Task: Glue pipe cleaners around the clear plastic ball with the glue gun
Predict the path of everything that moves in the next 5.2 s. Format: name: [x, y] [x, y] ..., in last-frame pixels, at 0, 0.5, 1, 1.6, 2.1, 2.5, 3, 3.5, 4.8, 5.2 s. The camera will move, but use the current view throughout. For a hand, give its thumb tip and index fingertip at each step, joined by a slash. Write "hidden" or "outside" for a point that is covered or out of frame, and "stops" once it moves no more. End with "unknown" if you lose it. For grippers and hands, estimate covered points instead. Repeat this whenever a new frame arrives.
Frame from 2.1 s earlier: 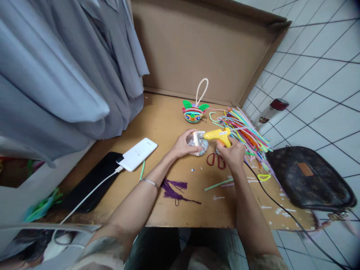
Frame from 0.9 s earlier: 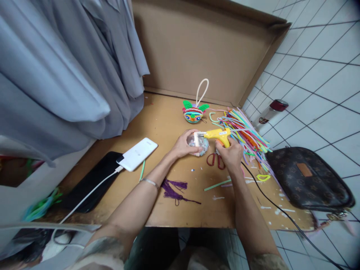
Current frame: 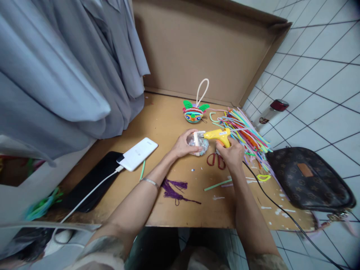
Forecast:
clear plastic ball: [199, 145] [197, 142] [200, 144] [199, 144] [198, 144] [198, 145] [197, 145] [198, 145] [198, 140] [193, 137]
yellow glue gun: [219, 136] [221, 141] [224, 146] stops
left hand: [202, 149]/[198, 132] [201, 147]/[197, 131] [203, 152]/[203, 135] [201, 151]/[202, 135] [200, 150]/[200, 135] [200, 150]/[200, 135] [199, 151]/[200, 135] [200, 148]/[200, 130] [202, 149]/[195, 130] [187, 133]/[194, 132]
right hand: [218, 142]/[222, 146] [218, 143]/[224, 146] [210, 143]/[214, 130] [205, 148]/[200, 147] [204, 148]/[200, 148] [203, 149]/[199, 148] [202, 149]/[198, 149] [202, 149]/[198, 148] [207, 145]/[209, 135] [196, 151]/[205, 132]

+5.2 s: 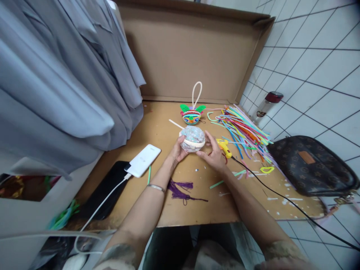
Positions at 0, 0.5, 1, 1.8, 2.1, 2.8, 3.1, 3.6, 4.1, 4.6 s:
clear plastic ball: [192, 139] [193, 144] [196, 145] [190, 141] [192, 142] [196, 144] [197, 144] stops
yellow glue gun: [223, 146] [223, 146] [223, 146] [216, 144] [218, 143] [218, 136] stops
pale pink pipe cleaner: [192, 144] [192, 145] [189, 140] [184, 137] [188, 139] [194, 141] [195, 142] stops
left hand: [186, 135]/[193, 133] [185, 136]/[194, 139] [198, 148]/[192, 136] [195, 145]/[183, 132] [198, 149]/[188, 133] [202, 153]/[194, 134] [202, 153]/[195, 134] stops
right hand: [197, 151]/[204, 132] [198, 149]/[199, 134] [197, 152]/[201, 134] [212, 141]/[217, 135] [214, 146]/[223, 147] [217, 141]/[220, 139] [217, 140]/[222, 138] stops

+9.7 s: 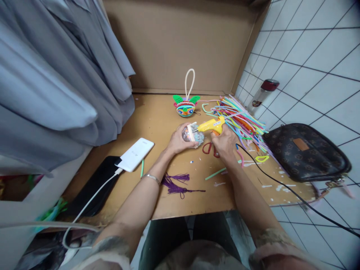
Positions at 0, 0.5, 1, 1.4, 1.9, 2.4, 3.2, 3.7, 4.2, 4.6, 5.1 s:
yellow glue gun: [213, 125] [213, 125] [213, 125] [212, 125] [213, 125] [213, 126] [214, 125] [213, 126] [214, 126] [213, 126] [217, 132]
right hand: [213, 132]/[217, 130] [213, 132]/[218, 129] [214, 132]/[217, 130] [214, 132]/[218, 130] [213, 132]/[218, 130] [215, 133]/[218, 130] [214, 132]/[219, 130] [214, 132]/[218, 131] [214, 132]/[218, 131] [213, 132]/[217, 131] [215, 135]/[224, 133]

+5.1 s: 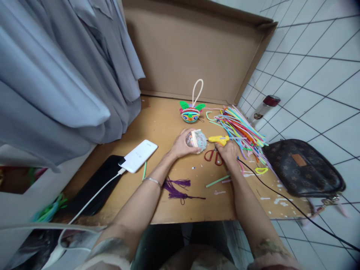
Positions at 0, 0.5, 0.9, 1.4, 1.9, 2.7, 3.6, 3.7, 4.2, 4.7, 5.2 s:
pale pink pipe cleaner: [195, 138] [199, 140] [200, 142] [199, 142] [199, 142] [199, 141] [199, 142] [199, 141] [199, 145] [190, 137] [191, 138]
left hand: [200, 150]/[196, 131] [202, 153]/[202, 135] [201, 152]/[201, 135] [200, 152]/[201, 135] [200, 151]/[201, 136] [199, 151]/[201, 135] [201, 149]/[202, 137] [201, 149]/[202, 137] [203, 156]/[201, 136] [198, 145]/[190, 130] [198, 146]/[191, 130]
right hand: [217, 143]/[226, 142] [206, 140]/[205, 134] [204, 144]/[201, 144] [203, 145]/[200, 146] [202, 146]/[200, 147] [202, 146]/[199, 147] [203, 145]/[199, 146] [203, 145]/[199, 146] [203, 145]/[199, 144] [218, 144]/[226, 148] [222, 142]/[229, 143]

